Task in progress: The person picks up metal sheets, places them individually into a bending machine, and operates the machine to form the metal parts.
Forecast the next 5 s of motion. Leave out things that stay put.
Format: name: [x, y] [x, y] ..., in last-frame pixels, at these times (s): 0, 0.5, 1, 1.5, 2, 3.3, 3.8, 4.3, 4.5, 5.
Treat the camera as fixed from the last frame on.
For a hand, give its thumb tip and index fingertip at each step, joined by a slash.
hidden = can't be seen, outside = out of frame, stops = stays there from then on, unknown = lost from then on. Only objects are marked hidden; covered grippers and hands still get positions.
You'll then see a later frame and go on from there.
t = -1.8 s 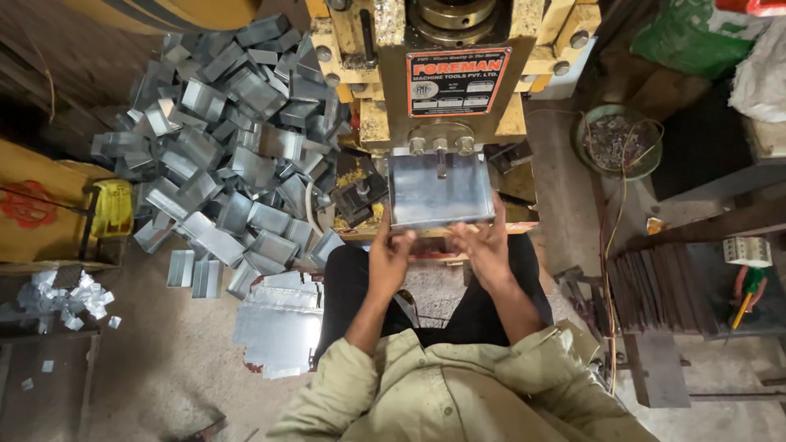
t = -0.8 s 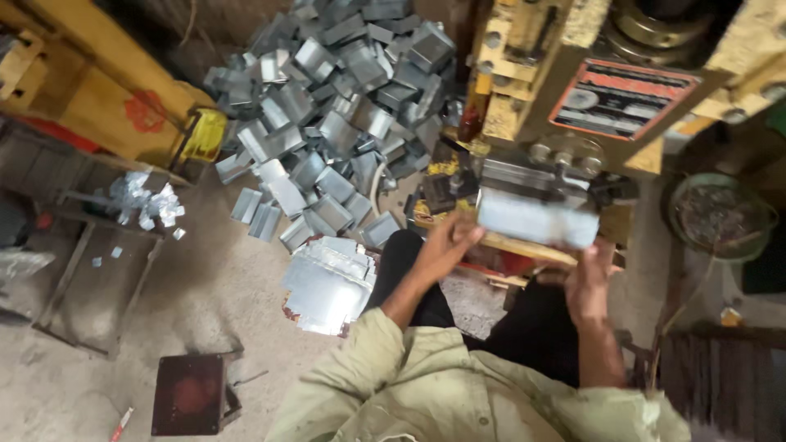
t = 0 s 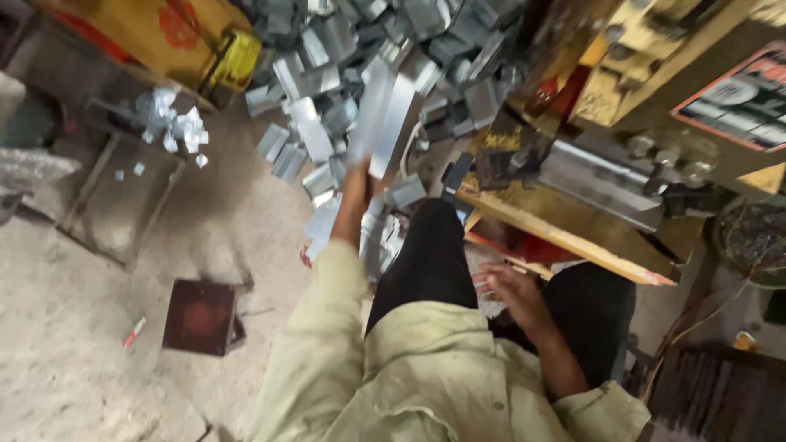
galvanized metal sheet: [349, 244] [349, 241] [349, 242] [350, 239] [343, 236] [412, 188] [573, 244] [571, 223] [573, 223] [579, 216]
left hand: [369, 143]/[382, 145] [340, 245]/[308, 249] [331, 245]/[296, 246] [338, 244]/[299, 251] [392, 253]/[389, 215] [368, 216]/[368, 214] [515, 249]/[515, 239] [512, 226]/[512, 223] [507, 215]/[509, 223] [492, 202]/[529, 218]
right hand: [492, 279]/[482, 271] [504, 269]/[494, 265] [502, 270]/[492, 266] [501, 271]/[491, 269] [504, 275]/[493, 273] [511, 291]/[510, 268] [591, 294]/[605, 281] [609, 260]/[639, 236] [632, 257]/[631, 237] [659, 243]/[633, 229]

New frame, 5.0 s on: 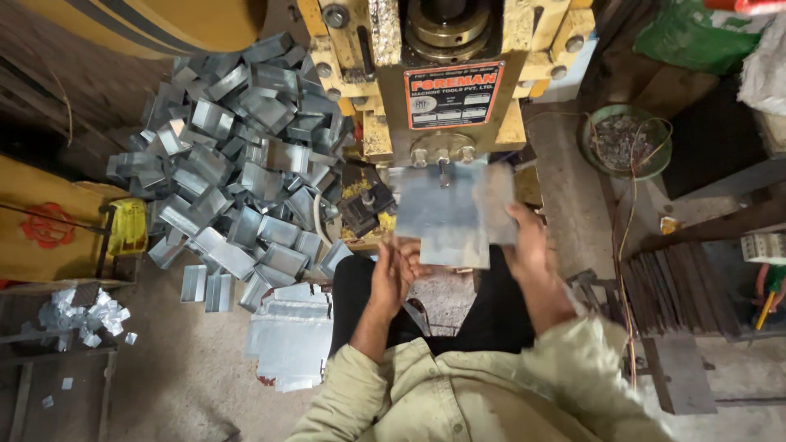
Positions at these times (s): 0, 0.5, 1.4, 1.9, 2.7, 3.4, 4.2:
galvanized metal sheet: [452, 214] [459, 226] [463, 195] [466, 209] [453, 207] [463, 254] [452, 189]
left hand: [377, 241]/[419, 235] [424, 249]/[426, 239] [373, 238]/[408, 235] [430, 254]/[428, 240] [442, 267]/[444, 256] [401, 237]/[421, 245] [419, 226]/[397, 199]
right hand: [523, 200]/[503, 198] [545, 244]/[540, 234] [551, 205]/[504, 213] [491, 251]/[480, 247] [474, 245]/[465, 248] [519, 221]/[487, 200] [477, 220]/[501, 187]

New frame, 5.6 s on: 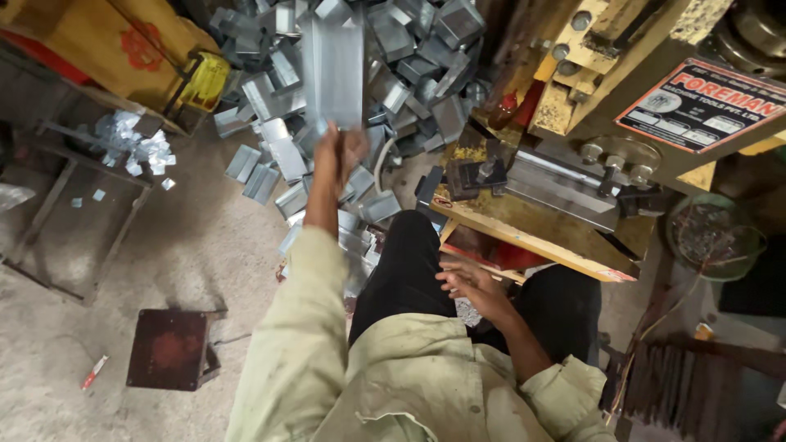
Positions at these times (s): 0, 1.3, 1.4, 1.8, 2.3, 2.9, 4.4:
galvanized metal sheet: hidden [325, 256] [320, 258] [306, 266] [355, 219] [532, 246] [564, 237]
left hand: [329, 106]/[358, 111] [296, 265]/[288, 277] [282, 264]/[280, 276] [251, 279]/[252, 295] [354, 255]/[363, 247] [463, 244]/[468, 253] [511, 263]/[511, 233]
right hand: [452, 277]/[443, 265] [455, 276]/[448, 272] [455, 276]/[449, 272] [451, 276]/[443, 272] [472, 260]/[451, 264] [560, 303]/[562, 283] [537, 340]/[529, 336]

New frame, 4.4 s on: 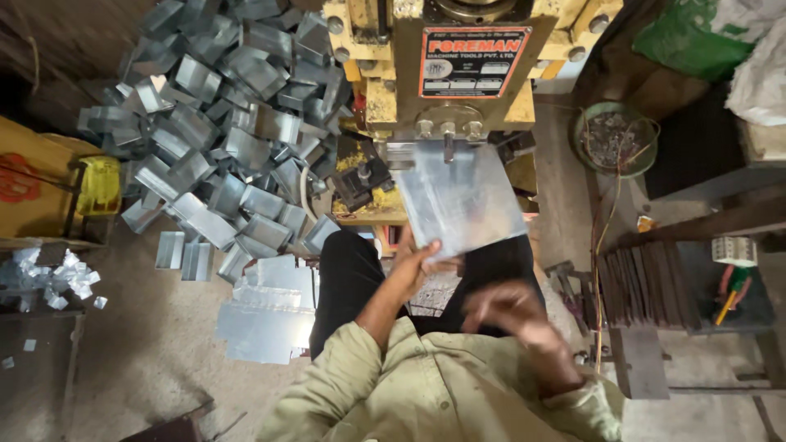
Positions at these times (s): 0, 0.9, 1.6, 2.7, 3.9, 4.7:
galvanized metal sheet: [458, 200] [439, 191] [449, 186] [443, 167] [444, 171] [416, 223]
left hand: [431, 242]/[424, 213] [369, 207]/[403, 214] [414, 227]/[411, 206] [449, 180]/[455, 194] [404, 202]/[391, 175] [361, 251]/[377, 252]
right hand: [475, 303]/[467, 303] [533, 202]/[492, 206] [470, 228]/[460, 225] [511, 215]/[475, 223] [467, 199]/[491, 168] [462, 223]/[465, 204]

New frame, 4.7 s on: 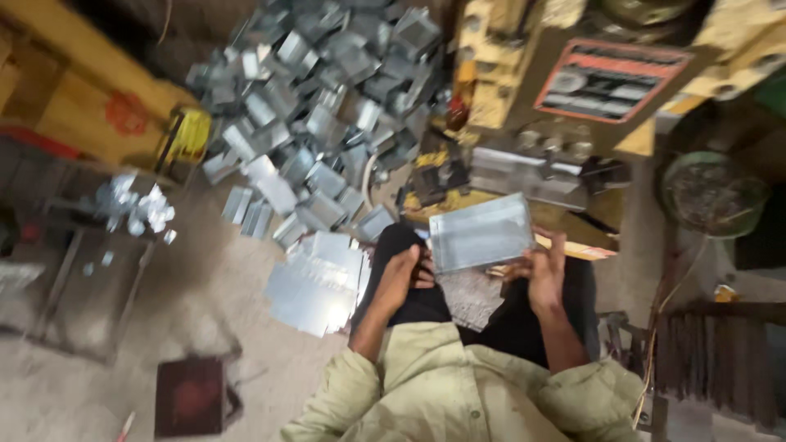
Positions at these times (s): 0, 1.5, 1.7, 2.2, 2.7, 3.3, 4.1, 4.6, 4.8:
galvanized metal sheet: [313, 292] [301, 292] [300, 280] [441, 261] [534, 290] [524, 228] [530, 201] [529, 225] [527, 233]
left hand: [421, 248]/[434, 253] [299, 297]/[272, 329] [294, 269]/[286, 284] [407, 273]/[420, 271] [477, 278]/[481, 268] [463, 234]/[466, 242] [428, 211]/[458, 231] [461, 253]/[493, 246] [491, 249]/[486, 230]
right hand: [529, 245]/[535, 227] [464, 269]/[455, 271] [464, 268]/[455, 269] [508, 265]/[496, 256] [621, 283]/[574, 273] [554, 268]/[570, 237] [616, 231]/[582, 217] [505, 304]/[502, 284] [596, 290]/[586, 296]

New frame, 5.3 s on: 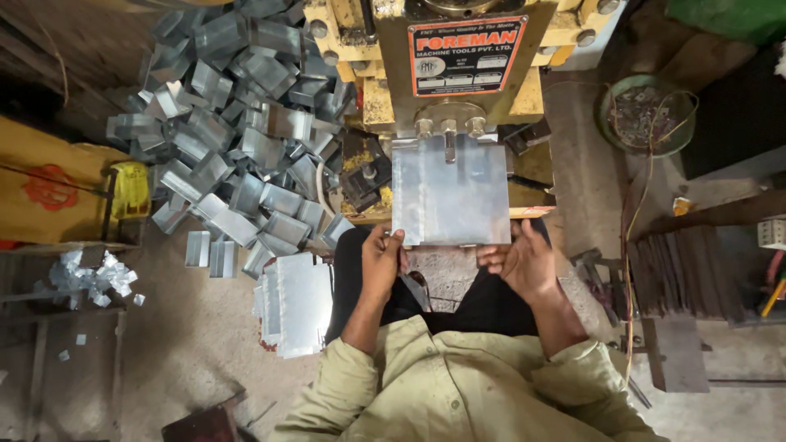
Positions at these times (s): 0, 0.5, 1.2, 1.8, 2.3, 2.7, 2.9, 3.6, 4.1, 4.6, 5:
galvanized metal sheet: [451, 192] [451, 190] [472, 183] [457, 179] [449, 167] [473, 224] [458, 185] [455, 167] [459, 177] [357, 253] [258, 197]
left hand: [400, 231]/[405, 233] [379, 215]/[406, 223] [425, 232]/[431, 217] [418, 221]/[428, 220] [455, 178]/[463, 204] [411, 218]/[432, 226] [391, 219]/[402, 198] [419, 202]/[396, 176] [418, 212]/[402, 184] [338, 282]/[328, 272] [254, 227]/[241, 220]
right hand: [531, 221]/[494, 229] [542, 207]/[493, 214] [486, 226]/[476, 218] [471, 220]/[462, 224] [497, 212]/[477, 218] [545, 201]/[507, 183] [493, 217]/[514, 175] [482, 196]/[507, 163] [523, 193]/[516, 182] [406, 263]/[402, 231] [413, 269]/[406, 262]

